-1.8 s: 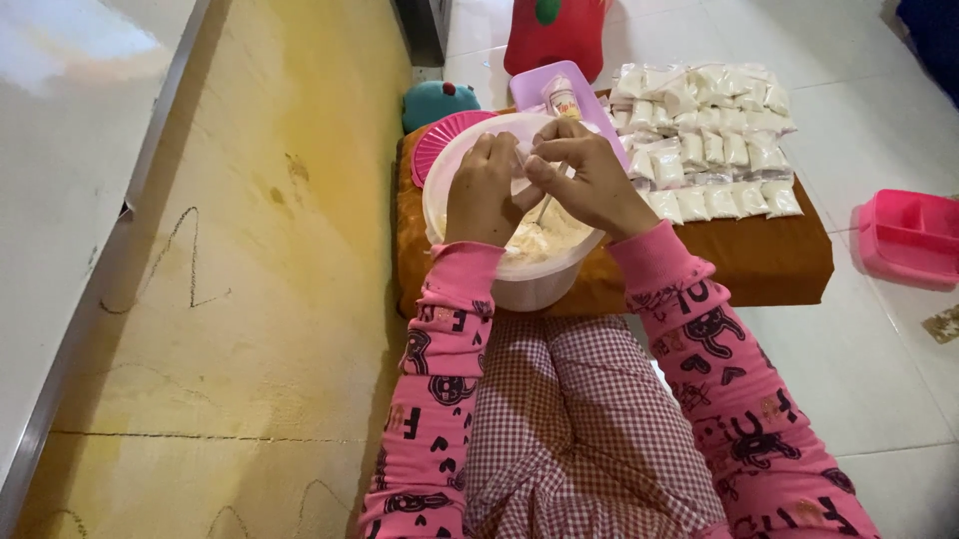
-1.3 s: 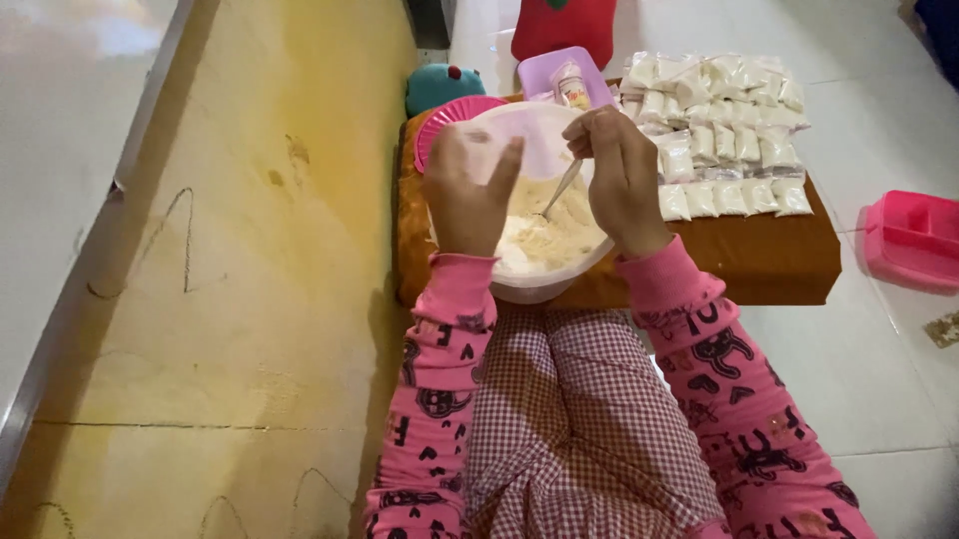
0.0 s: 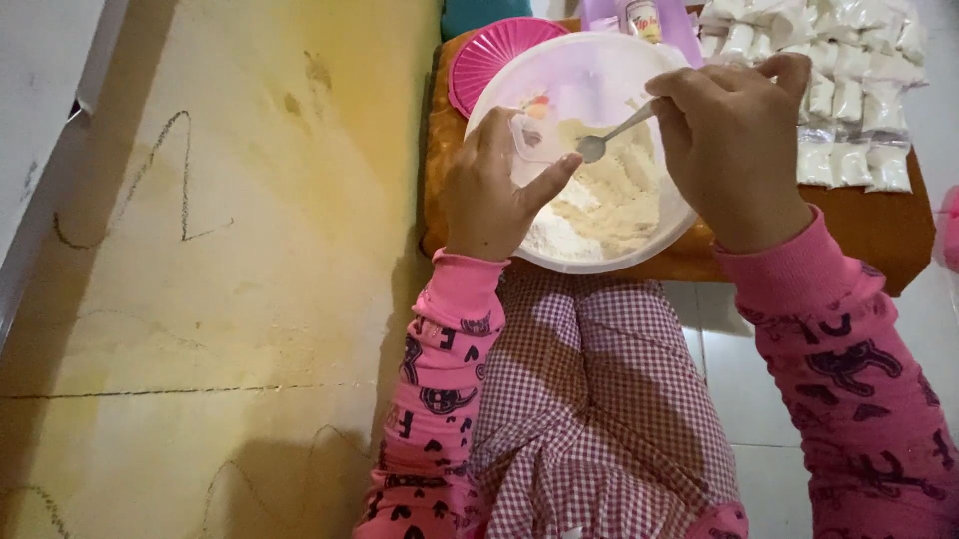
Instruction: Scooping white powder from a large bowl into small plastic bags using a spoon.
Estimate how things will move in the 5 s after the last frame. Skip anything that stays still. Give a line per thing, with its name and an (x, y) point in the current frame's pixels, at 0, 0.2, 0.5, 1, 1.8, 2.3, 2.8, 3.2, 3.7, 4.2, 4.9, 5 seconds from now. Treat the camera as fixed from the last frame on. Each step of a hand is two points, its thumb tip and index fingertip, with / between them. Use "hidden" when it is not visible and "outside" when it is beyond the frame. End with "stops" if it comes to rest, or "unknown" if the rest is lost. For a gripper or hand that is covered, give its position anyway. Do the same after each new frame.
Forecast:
long metal spoon: (635, 118) (636, 122) (630, 130) (634, 135) (727, 90) (662, 140) (658, 135) (638, 137) (646, 136) (733, 91) (643, 164) (653, 156)
small clear plastic bag: (532, 141) (538, 152) (541, 155) (545, 158) (559, 160) (549, 160) (556, 167) (554, 166) (555, 163) (560, 174) stops
left hand: (577, 156)/(525, 130) (582, 167)/(533, 124) (590, 175)/(537, 141) (591, 176)/(533, 125) (604, 181)/(543, 131) (598, 174)/(537, 150) (598, 188)/(535, 159) (598, 183)/(536, 163) (596, 182)/(537, 153) (599, 188)/(537, 168) (599, 184)/(542, 165) (600, 185)/(540, 152)
right hand: (662, 93)/(653, 89) (667, 92)/(661, 91) (664, 101)/(657, 96) (681, 97)/(671, 91) (846, 27)/(872, 1) (745, 134)/(762, 145) (715, 97)/(695, 101) (673, 93)/(667, 109) (694, 92)/(686, 92) (864, 31)/(865, 26) (711, 168)/(716, 166) (735, 168)/(746, 180)

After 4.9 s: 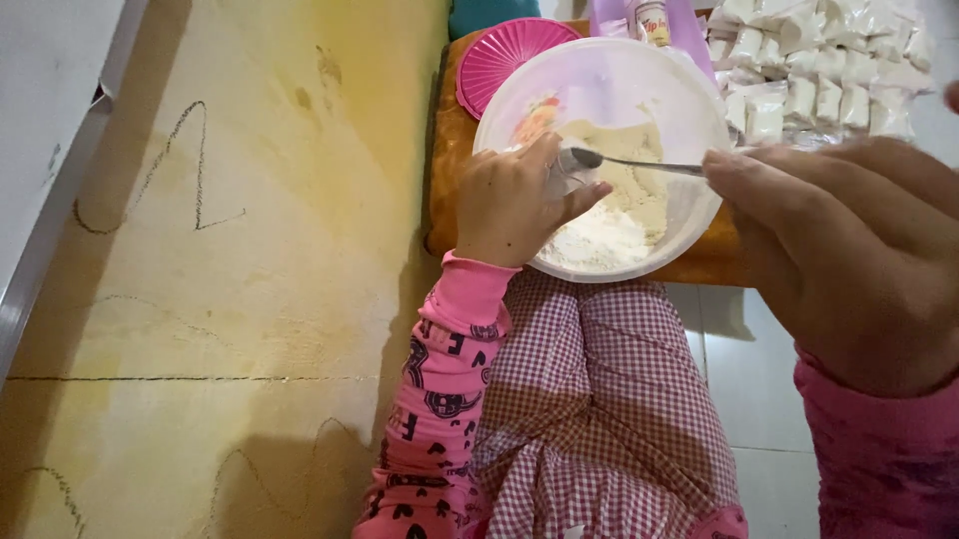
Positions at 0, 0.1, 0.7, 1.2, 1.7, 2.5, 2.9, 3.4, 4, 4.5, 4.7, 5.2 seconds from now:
long metal spoon: (656, 165) (667, 157) (662, 141) (655, 149) (688, 136) (698, 129) (666, 158) (690, 138) (648, 142) (659, 136) (688, 122) (750, 101)
small clear plastic bag: (566, 172) (568, 170) (567, 163) (566, 161) (570, 163) (569, 169) (564, 163) (560, 154) (565, 153) (567, 153) (569, 157) (569, 163)
left hand: (610, 185)/(552, 164) (611, 185)/(551, 151) (608, 179)/(547, 161) (610, 180)/(549, 163) (609, 179)/(548, 164) (609, 184)/(550, 164) (609, 179)/(549, 158) (593, 167)/(548, 127) (606, 174)/(551, 116) (605, 172)/(550, 108) (610, 180)/(549, 129) (608, 180)/(551, 146)
right hand: (727, 170)/(732, 167) (751, 170)/(762, 182) (702, 102)/(695, 115) (694, 111)/(685, 119) (754, 103)/(751, 103) (807, 93)/(828, 81) (742, 163)/(765, 174) (762, 109)/(751, 105) (688, 106)/(680, 110) (710, 101)/(707, 98) (765, 83)/(773, 73) (901, 57)/(901, 45)

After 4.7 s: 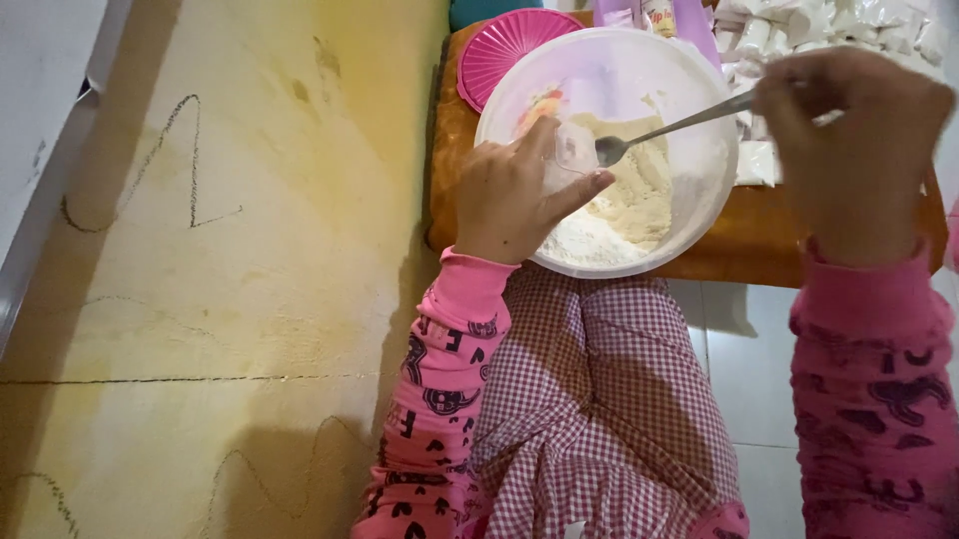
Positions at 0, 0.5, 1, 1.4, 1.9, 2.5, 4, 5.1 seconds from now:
long metal spoon: (689, 121) (752, 100) (669, 159) (734, 126) (674, 150) (677, 148) (741, 109) (659, 152)
left hand: (611, 180)/(549, 128) (609, 179)/(551, 145) (609, 176)/(552, 155) (594, 162)/(553, 129) (604, 177)/(546, 113) (605, 175)/(548, 113) (605, 175)/(551, 124) (606, 179)/(551, 133)
right hand: (767, 82)/(775, 72) (904, 55)/(904, 43) (742, 156)/(769, 168) (826, 110)/(834, 107) (721, 107)/(714, 117) (735, 105)/(736, 106) (865, 111)/(866, 130) (700, 107)/(696, 118)

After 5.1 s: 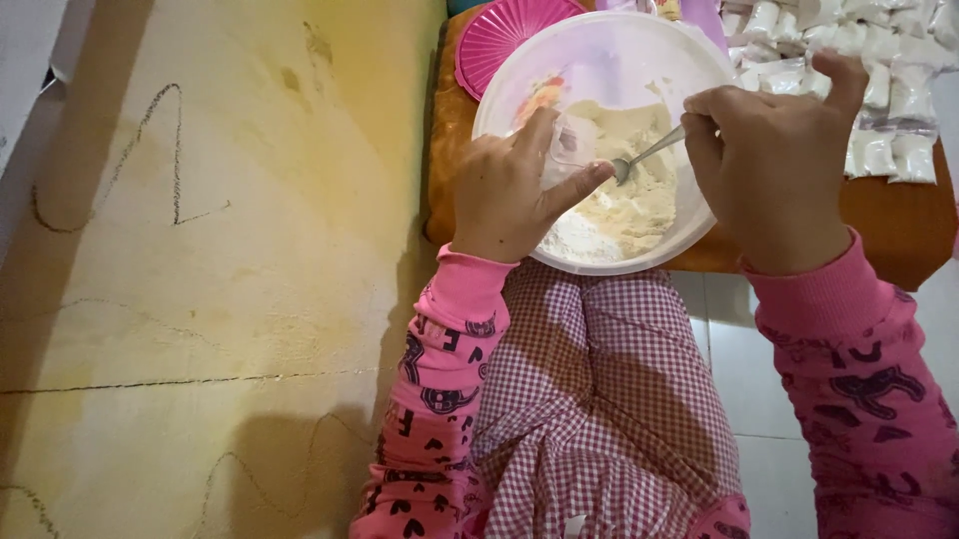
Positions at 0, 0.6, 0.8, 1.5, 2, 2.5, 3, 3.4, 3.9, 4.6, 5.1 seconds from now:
long metal spoon: (662, 144) (731, 97) (756, 72) (648, 161) (701, 119) (649, 137) (657, 131) (708, 105) (738, 96) (750, 86) (641, 124)
left hand: (608, 172)/(551, 124) (613, 170)/(551, 142) (613, 170)/(555, 128) (613, 169)/(551, 139) (592, 158)/(552, 116) (605, 170)/(550, 139) (606, 171)/(550, 139) (614, 176)/(549, 146) (617, 175)/(550, 155) (597, 155)/(555, 118) (596, 159)/(551, 91)
right hand: (705, 97)/(701, 109) (846, 51)/(858, 43) (924, 29)/(915, 33) (714, 168)/(730, 166) (797, 88)/(801, 77) (686, 90)/(682, 105) (714, 81)/(708, 89) (804, 53)/(805, 52) (912, 32)/(894, 42) (883, 78)/(881, 94) (682, 85)/(679, 93)

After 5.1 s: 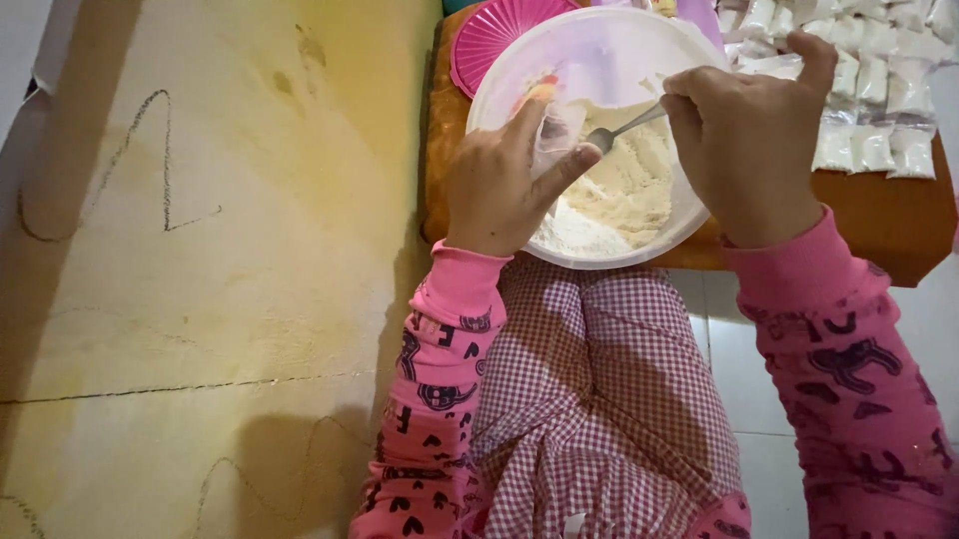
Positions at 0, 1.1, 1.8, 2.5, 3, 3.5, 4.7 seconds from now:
long metal spoon: (638, 120) (731, 74) (644, 164) (639, 109) (618, 123) (621, 121) (737, 87)
left hand: (592, 155)/(548, 87) (610, 167)/(546, 124) (613, 172)/(545, 149) (599, 160)/(543, 143) (604, 162)/(541, 155) (601, 165)/(542, 152) (608, 171)/(548, 133)
right hand: (679, 80)/(676, 88) (859, 16)/(871, 16) (699, 137)/(717, 178) (685, 67)/(677, 75) (652, 90)/(652, 91) (662, 91)/(656, 90) (896, 29)/(896, 30)

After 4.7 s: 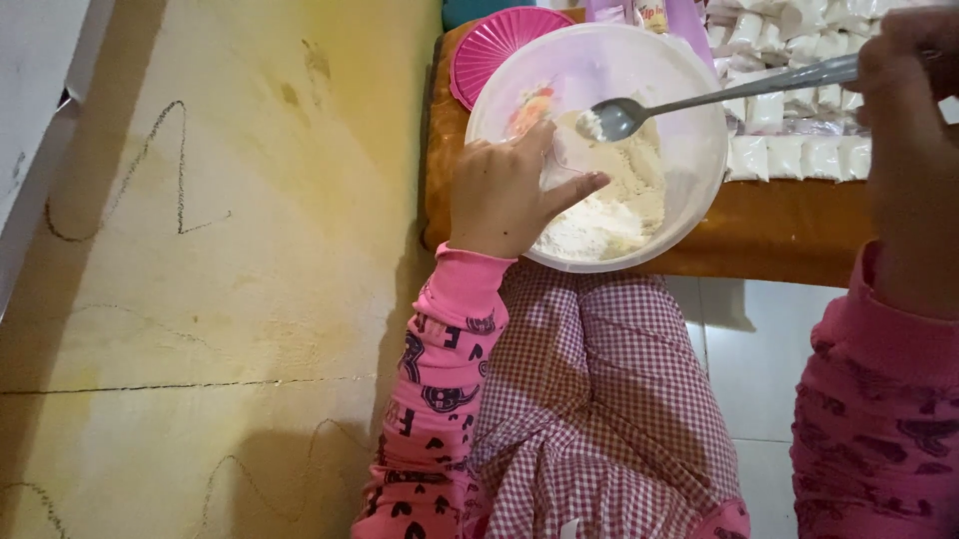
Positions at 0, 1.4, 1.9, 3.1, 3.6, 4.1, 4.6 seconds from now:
long metal spoon: (731, 93) (629, 170) (744, 77) (628, 105) (629, 124) (622, 135) (623, 132)
small clear plastic bag: (560, 156) (551, 149) (554, 148) (543, 79) (542, 114) (549, 126) (540, 141)
left hand: (606, 175)/(547, 138) (590, 154)/(549, 103) (594, 149)/(552, 117) (603, 70)/(562, 66) (581, 124)/(563, 117) (592, 131)/(572, 137) (591, 160)/(549, 108)
right hand: (884, 37)/(883, 38) (633, 237)/(679, 200) (877, 49)/(877, 73) (660, 75)/(662, 61) (665, 89)/(666, 80) (651, 106)/(655, 92) (653, 100)/(655, 97)

